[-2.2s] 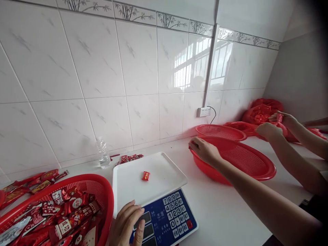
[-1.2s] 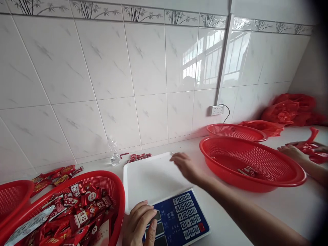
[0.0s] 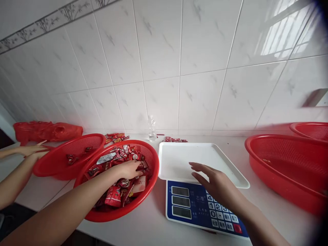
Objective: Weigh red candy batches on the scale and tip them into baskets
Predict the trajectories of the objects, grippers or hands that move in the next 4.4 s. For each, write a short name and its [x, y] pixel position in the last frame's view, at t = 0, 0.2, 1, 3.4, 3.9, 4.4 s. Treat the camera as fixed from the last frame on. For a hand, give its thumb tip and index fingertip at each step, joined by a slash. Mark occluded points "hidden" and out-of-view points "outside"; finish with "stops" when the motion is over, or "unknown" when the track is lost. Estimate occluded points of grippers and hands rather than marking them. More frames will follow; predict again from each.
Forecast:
left hand: [142, 172]/[143, 167] [145, 173]/[145, 166] [148, 152]/[148, 153] [143, 165]/[144, 164] [143, 163]/[143, 160] unknown
right hand: [194, 172]/[188, 164] [202, 173]/[196, 168] [212, 174]/[205, 168] unknown

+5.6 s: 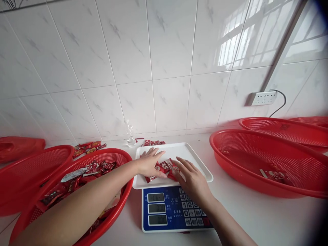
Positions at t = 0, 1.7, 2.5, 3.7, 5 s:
long red and white snack packet: [161, 169] [166, 164] [166, 164] [169, 162] [169, 162]
red packet with round white logo: [173, 174] [163, 171] [163, 171] [166, 177] [161, 176]
right hand: [175, 171]/[172, 161] [170, 177]/[167, 172] [173, 174]/[170, 171] [180, 169]/[175, 165] [185, 165]/[179, 161]

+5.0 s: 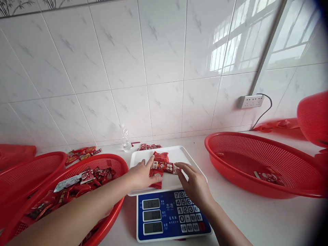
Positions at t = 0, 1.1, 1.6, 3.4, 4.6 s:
long red and white snack packet: [164, 167] [168, 167] [168, 150] hidden hidden
left hand: [162, 176]/[155, 157] [174, 177]/[171, 157] [170, 155]/[164, 153] [41, 166]/[28, 167] [111, 179]/[113, 180]
right hand: [179, 169]/[174, 165] [179, 169]/[172, 165] [181, 168]/[175, 164] [175, 172]/[173, 169] [174, 174]/[170, 172]

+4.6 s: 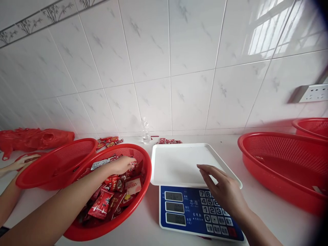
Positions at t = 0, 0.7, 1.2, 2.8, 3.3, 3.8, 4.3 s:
dark red packet with white lettering: hidden [159, 164] [177, 168] stops
red packet with black and white lettering: [132, 165] [171, 168] [191, 168] [197, 164] [204, 162] stops
square red candy packet: hidden hidden hidden [136, 159] [190, 172] [194, 174] [196, 175]
left hand: [134, 166]/[136, 168] [165, 151]/[164, 143] [174, 159]/[177, 148] [140, 163]/[141, 160] [182, 157]/[178, 146] [185, 166]/[180, 147] [138, 174]/[137, 169]
right hand: [203, 171]/[197, 168] [202, 171]/[196, 168] [192, 182]/[185, 173] [197, 174]/[191, 166] [199, 172]/[196, 165] [196, 175]/[191, 168] [200, 171]/[194, 165]

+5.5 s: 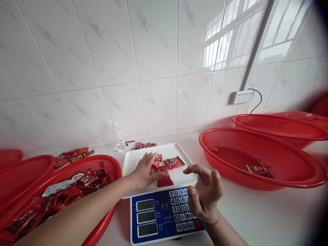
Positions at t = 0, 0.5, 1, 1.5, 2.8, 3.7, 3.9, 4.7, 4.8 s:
red packet with black and white lettering: [174, 163] [174, 163] [174, 162] [167, 160] [169, 161] [170, 162] [167, 164] stops
square red candy packet: [165, 178] [165, 178] [165, 178] [165, 178] [160, 177] [155, 183] stops
small narrow orange-red candy: [156, 164] hidden hidden hidden [149, 164] hidden hidden [143, 162] [143, 162]
left hand: [165, 173]/[157, 153] [166, 180]/[159, 157] [177, 175]/[173, 161] [168, 168]/[167, 157] [144, 161]/[143, 159] [174, 171]/[170, 158] [170, 170]/[169, 160] [107, 185]/[108, 182] [109, 181]/[107, 182]
right hand: [194, 188]/[220, 175] [177, 172]/[176, 154] [182, 173]/[187, 154] [174, 170]/[171, 159] [163, 176]/[168, 185] [173, 167]/[170, 169] [172, 168]/[169, 168] [169, 171]/[167, 171] [169, 171]/[167, 171]

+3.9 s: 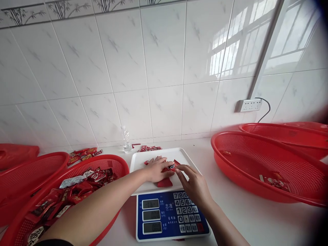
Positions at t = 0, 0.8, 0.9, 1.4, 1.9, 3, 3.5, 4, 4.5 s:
square red candy packet: [165, 181] [165, 181] [165, 181] [165, 181] [165, 181] [165, 181] [154, 169] [159, 161] hidden
bunch of red snack packets: hidden hidden hidden hidden [119, 168] hidden [157, 227] [159, 228] [161, 230]
left hand: [175, 172]/[174, 163] [115, 183]/[116, 180] [117, 180]/[115, 180] [114, 183]/[115, 181] [124, 161]/[123, 158] unknown
right hand: [178, 170]/[175, 170] [174, 172]/[173, 173] [174, 172]/[173, 173] [175, 172]/[172, 172] [174, 173]/[172, 173] [162, 183]/[161, 159] [152, 175]/[149, 161] [160, 158]/[161, 158] [222, 144]/[224, 146]

